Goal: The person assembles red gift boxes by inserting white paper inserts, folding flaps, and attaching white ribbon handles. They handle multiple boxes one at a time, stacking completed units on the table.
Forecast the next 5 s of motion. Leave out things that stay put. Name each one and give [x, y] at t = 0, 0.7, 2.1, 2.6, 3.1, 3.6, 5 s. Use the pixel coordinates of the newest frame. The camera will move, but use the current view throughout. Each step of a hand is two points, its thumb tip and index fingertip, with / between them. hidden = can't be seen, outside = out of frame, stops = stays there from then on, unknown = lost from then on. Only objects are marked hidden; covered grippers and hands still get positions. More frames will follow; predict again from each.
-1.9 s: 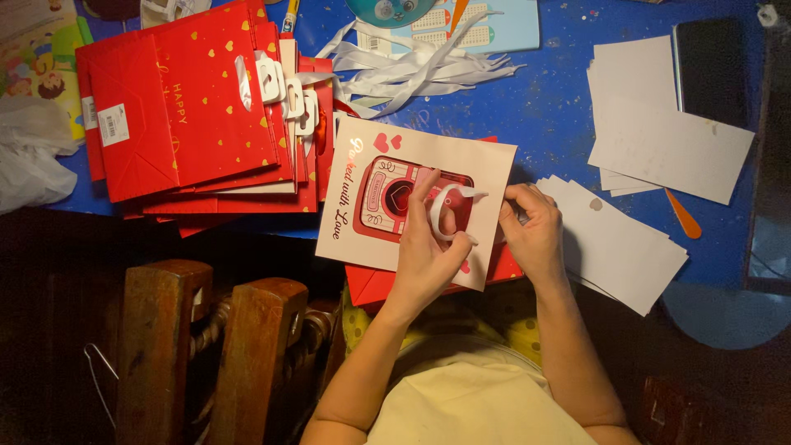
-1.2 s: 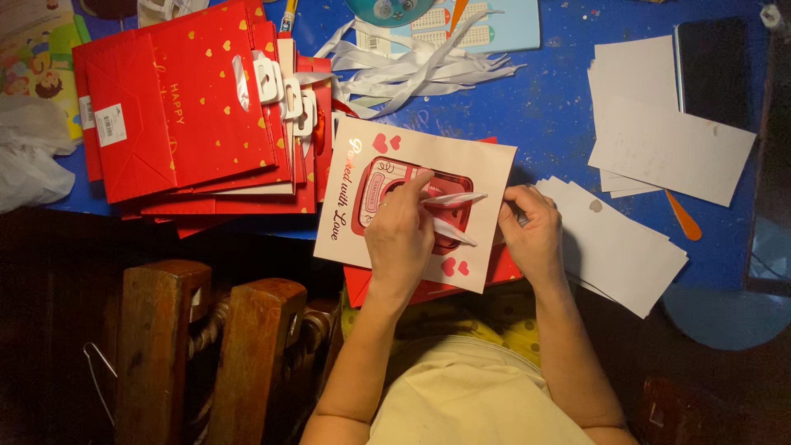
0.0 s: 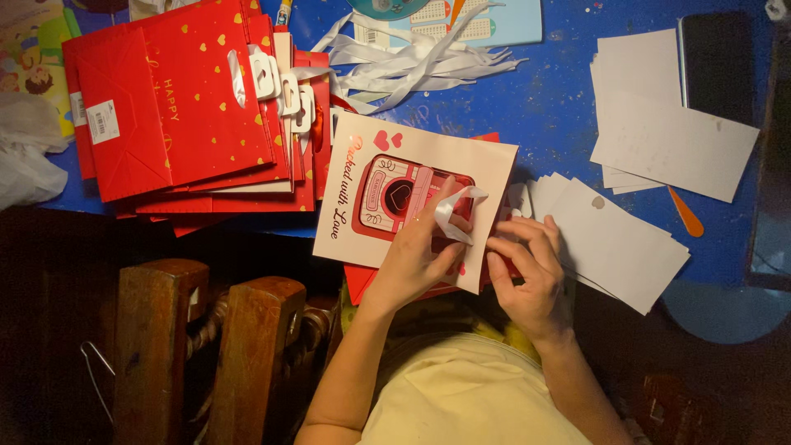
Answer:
white ribbon handle: [444, 214] [441, 216] [459, 223] [488, 228] [485, 220] [471, 216] [479, 223]
left hand: [461, 249]/[450, 177] [467, 244]/[450, 185] [463, 250]/[453, 191] [480, 261]/[487, 211] [504, 251]/[480, 193] [465, 234]/[465, 195] [492, 260]/[498, 236]
right hand: [489, 256]/[489, 241] [481, 249]/[488, 249] [515, 207]/[522, 203] [560, 191]/[560, 195] [569, 221]/[564, 212] [493, 272]/[476, 269] [505, 228]/[491, 208]

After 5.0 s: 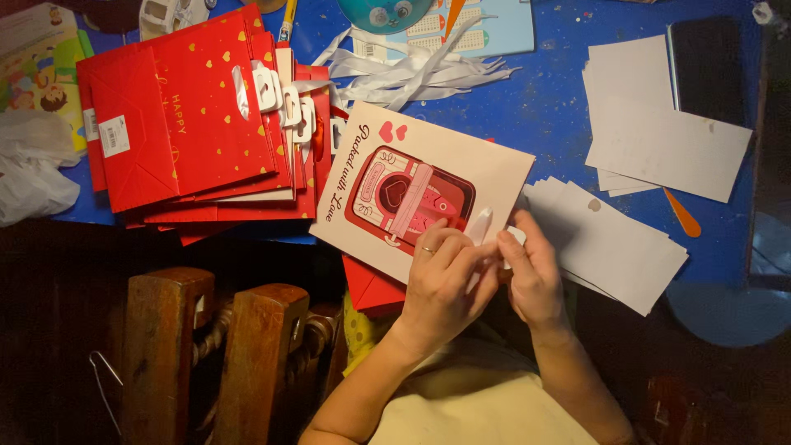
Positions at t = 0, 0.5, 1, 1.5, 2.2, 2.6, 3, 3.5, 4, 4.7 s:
pink 'Packed with Love' gift bag: [421, 200] [624, 140] [596, 145] stops
red gift bag with gold hearts: [373, 283] [373, 283] [373, 283] [373, 283] [373, 283] [373, 283] [373, 283] [422, 223] stops
white ribbon handle: [478, 227] [652, 201] [626, 212] stops
white ribbon handle: hidden hidden hidden hidden [513, 132] [562, 126] [566, 128] [561, 150] stops
left hand: [492, 264]/[497, 240] [483, 242]/[488, 220] [513, 241]/[494, 207] [513, 232]/[498, 192] [520, 225]/[492, 181] [516, 222]/[487, 178] [523, 226]/[481, 201] [500, 239]/[474, 236] [512, 254]/[479, 213] [484, 229]/[481, 223]
right hand: [505, 233]/[491, 213] [664, 217]/[688, 183] [623, 227]/[653, 195] [407, 146]/[389, 124] [506, 178]/[504, 172] [498, 173]/[496, 164] [545, 160]/[550, 157] [502, 218]/[506, 212] [511, 231]/[512, 221] [503, 220]/[509, 218]

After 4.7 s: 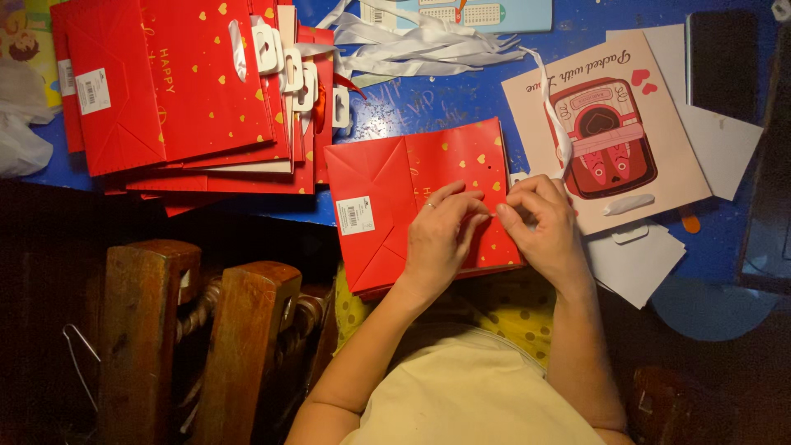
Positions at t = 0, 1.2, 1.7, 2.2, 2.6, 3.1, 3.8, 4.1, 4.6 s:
white ribbon handle: [562, 142] [430, 191] [425, 205] [459, 226] [463, 225] [472, 230] [467, 226] [470, 218] [492, 196]
left hand: [482, 216]/[479, 209] [342, 174]/[350, 167] [370, 150]/[381, 148] [459, 167]/[469, 149] [467, 175]/[474, 165] [475, 171]/[467, 166] [459, 156]/[457, 131] [458, 161]/[460, 139] [476, 171]/[481, 154]
right hand: [501, 208]/[507, 206] [508, 210]/[501, 195] [513, 210]/[496, 193] [513, 190]/[509, 163] [507, 186]/[504, 161] [501, 172]/[496, 160] [502, 167]/[503, 161] [523, 154]/[520, 153] [618, 154]/[615, 147]

